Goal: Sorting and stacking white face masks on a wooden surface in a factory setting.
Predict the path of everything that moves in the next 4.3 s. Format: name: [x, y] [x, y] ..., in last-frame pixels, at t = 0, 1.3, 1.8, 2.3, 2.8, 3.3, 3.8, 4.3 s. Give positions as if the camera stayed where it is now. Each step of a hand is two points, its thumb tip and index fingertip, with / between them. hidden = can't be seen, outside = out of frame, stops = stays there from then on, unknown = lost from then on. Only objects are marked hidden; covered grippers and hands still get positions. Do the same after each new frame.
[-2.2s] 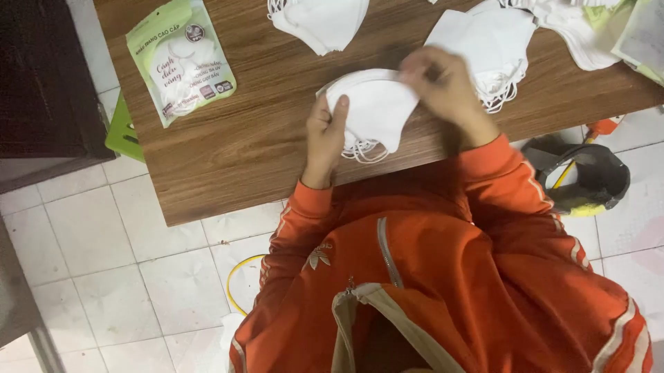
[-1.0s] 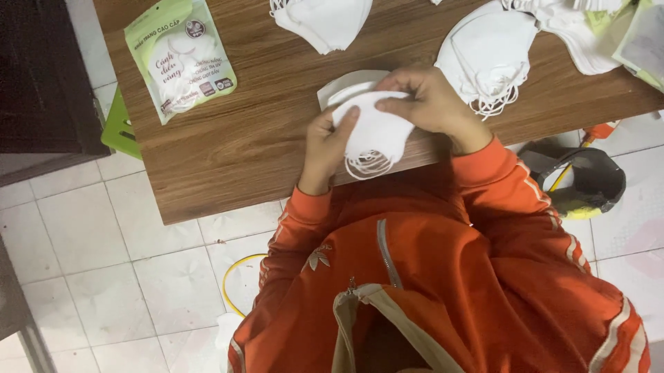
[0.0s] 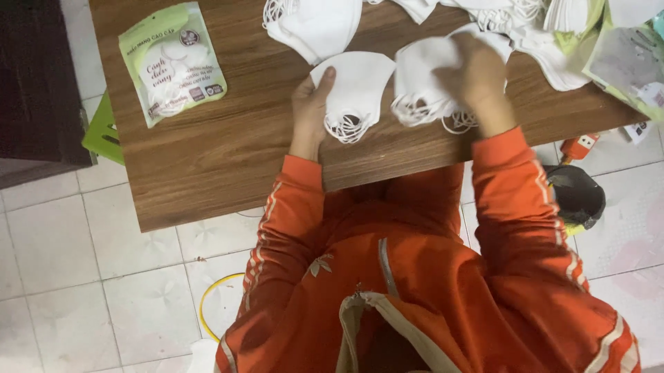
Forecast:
small bunch of white face masks: [427, 79] [446, 58] hidden hidden hidden hidden hidden hidden
white face mask: hidden hidden [439, 58] [419, 60] [370, 86] hidden hidden hidden
white face mask: hidden hidden hidden hidden [436, 45] [436, 45] [434, 56] [448, 51]
left hand: [329, 73]/[332, 72] [346, 73]/[353, 70] [342, 74]/[348, 73] [340, 73]/[348, 71] [334, 69]/[347, 71] [343, 75]/[348, 72] stops
right hand: [442, 75]/[453, 36] [377, 85]/[387, 69] [447, 59]/[472, 14] [433, 60]/[445, 37] [384, 84]/[391, 63] [414, 61]/[420, 36] [455, 51]/[471, 21] [483, 33]/[504, 14]

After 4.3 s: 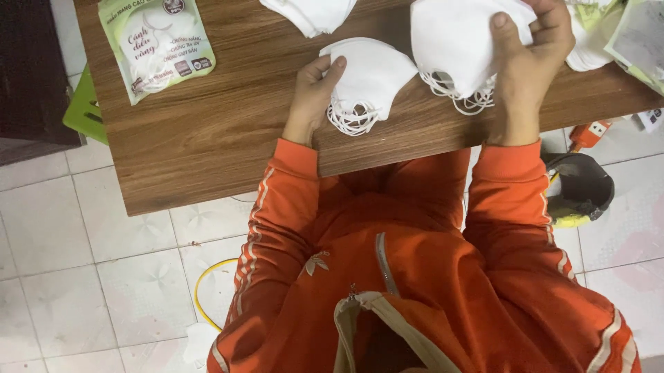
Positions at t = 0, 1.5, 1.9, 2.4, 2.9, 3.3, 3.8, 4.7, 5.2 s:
stack of white face masks: [366, 79] [370, 82] [371, 80] [357, 66] [357, 80] [368, 79] [297, 54] [350, 64] [353, 72]
small bunch of white face masks: hidden hidden hidden hidden hidden hidden [363, 83] [444, 47] hidden
white face mask: [459, 39] [378, 78] hidden hidden hidden hidden hidden hidden hidden
white face mask: hidden hidden hidden [466, 68] [402, 73] [371, 74] hidden hidden hidden
left hand: [340, 63]/[346, 59] [339, 59]/[348, 57] [349, 64]/[353, 59] [313, 54]/[327, 45] [339, 61]/[346, 48] [339, 61]/[348, 48] [277, 52]/[294, 44] [318, 56]/[324, 40] [331, 61]/[334, 46]
right hand: [497, 18]/outside [397, 52]/[397, 48] [423, 44]/[426, 29] [485, 59]/[500, 41] [419, 45]/[422, 35] [388, 46]/[391, 42] [368, 87]/[384, 38] [463, 41]/[480, 4] [481, 27]/[486, 8]

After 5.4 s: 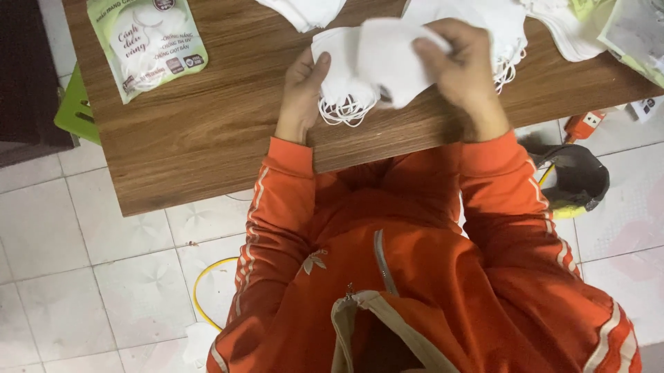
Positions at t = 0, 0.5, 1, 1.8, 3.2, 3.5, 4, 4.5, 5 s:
stack of white face masks: [344, 70] [354, 76] [353, 69] [355, 79] [358, 78] [355, 81] [353, 78] [350, 84] [356, 84]
white face mask: [399, 59] [359, 73] hidden hidden hidden hidden hidden hidden hidden
white face mask: hidden [452, 34] [447, 39] [360, 78] hidden hidden hidden hidden hidden
white face mask: hidden hidden hidden hidden hidden [462, 40] [453, 42] [377, 69] [358, 78]
left hand: [327, 59]/[332, 42] [333, 62]/[336, 46] [328, 61]/[318, 29] [332, 59]/[332, 49] [322, 56]/[330, 53] [324, 58]/[331, 57] [319, 57]/[328, 52] [320, 57]/[331, 56] [331, 62]/[337, 58]
right hand: [419, 42]/[415, 31] [371, 49]/[373, 37] [435, 55]/[454, 21] [380, 63]/[380, 50] [392, 51]/[394, 41] [379, 59]/[382, 43] [441, 52]/[448, 36] [401, 62]/[410, 45] [381, 72]/[384, 49]

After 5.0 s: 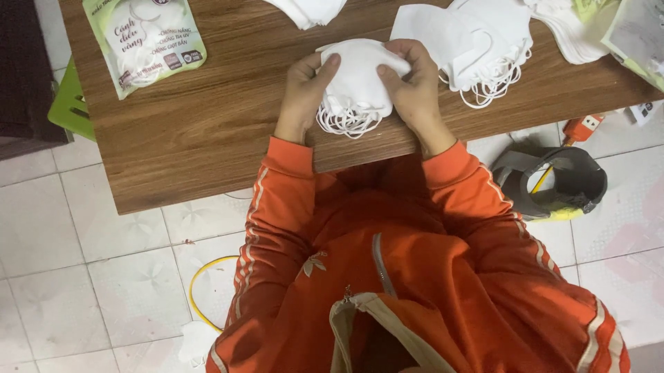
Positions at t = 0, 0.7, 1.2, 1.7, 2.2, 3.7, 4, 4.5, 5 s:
stack of white face masks: [358, 83] [360, 81] [359, 87] [366, 83] [365, 82] [364, 86] [322, 53] [296, 59] [348, 65]
small bunch of white face masks: hidden hidden hidden hidden hidden hidden [367, 88] [349, 88] [451, 43]
white face mask: [431, 31] [447, 32] [384, 67] hidden hidden hidden hidden hidden hidden
white face mask: hidden hidden hidden hidden [458, 43] [369, 80] hidden hidden hidden
left hand: [334, 60]/[340, 56] [331, 60]/[335, 54] [331, 58]/[339, 57] [338, 63]/[342, 58] [340, 63]/[343, 59] [341, 66]/[348, 57] [284, 49]/[300, 25] [283, 49]/[299, 31] [313, 52]/[318, 43]
right hand: [384, 71]/[388, 48] [477, 26]/[481, 24] [414, 42]/[419, 36] [431, 33]/[434, 22] [474, 41]/[487, 26] [381, 66]/[385, 58] [409, 36]/[411, 29] [363, 94]/[369, 52] [471, 38]/outside

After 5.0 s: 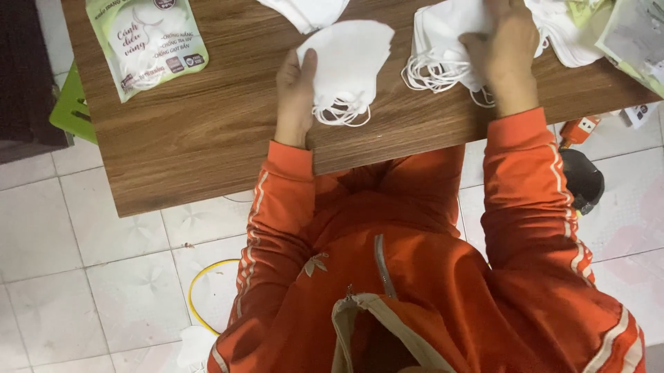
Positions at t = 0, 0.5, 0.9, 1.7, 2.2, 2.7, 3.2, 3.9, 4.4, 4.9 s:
stack of white face masks: [345, 67] [349, 75] [351, 77] [356, 78] [359, 84] [360, 80] [358, 81] [357, 85] stops
white face mask: hidden hidden [455, 35] [360, 73] [362, 79] hidden hidden hidden hidden hidden
white face mask: hidden hidden hidden hidden hidden [446, 43] [446, 42] [360, 80] hidden hidden
white face mask: hidden hidden hidden hidden hidden hidden hidden [427, 40] [440, 45] [421, 42]
left hand: [311, 54]/[316, 45] [322, 59]/[326, 47] [323, 60]/[326, 49] [324, 57]/[333, 50] [340, 71]/[338, 49] [335, 67]/[330, 33] [334, 68]/[341, 54] [331, 60]/[336, 55] stops
right hand: [468, 39]/outside [466, 36]/[479, 6] [473, 28]/[479, 15] [375, 79]/[388, 54] [370, 71]/[377, 51] [454, 50]/[478, 13] [480, 22]/[484, 15] [428, 24]/[439, 16] [454, 43]/[475, 11] [446, 33]/[459, 19]

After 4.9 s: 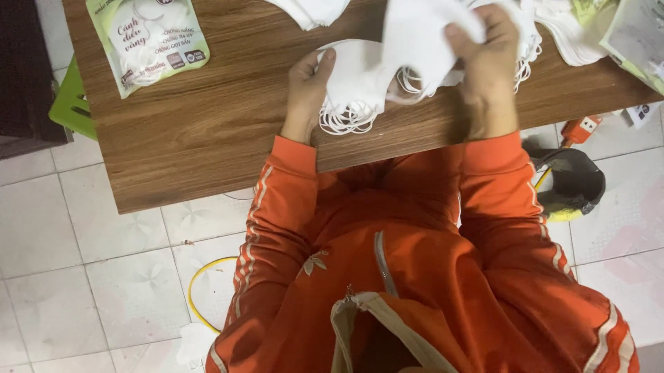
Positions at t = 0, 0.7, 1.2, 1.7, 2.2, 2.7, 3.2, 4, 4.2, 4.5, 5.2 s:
white face mask: [425, 39] [364, 75] hidden hidden hidden hidden hidden hidden hidden hidden hidden
white face mask: hidden [447, 26] [442, 43] [433, 39] [368, 75] hidden hidden hidden hidden hidden hidden
white face mask: hidden hidden hidden hidden [443, 39] [443, 39] [440, 45] [451, 35] [401, 60] [370, 70] hidden
white face mask: hidden hidden hidden hidden hidden hidden hidden hidden hidden [493, 37] [422, 38]
left hand: [330, 55]/[335, 52] [329, 54]/[339, 54] [329, 54]/[340, 54] [329, 53]/[342, 62] [317, 45]/[340, 52] [329, 53]/[338, 53] stops
right hand: [451, 30]/[464, 15] [399, 49]/[411, 36] [455, 45]/[482, 6] [463, 25]/[478, 13] [387, 59]/[394, 49] [453, 29]/[469, 13] [449, 45]/[474, 6] [490, 11]/outside [430, 34]/[437, 27] [398, 43]/[401, 40] [456, 14]/[461, 10]

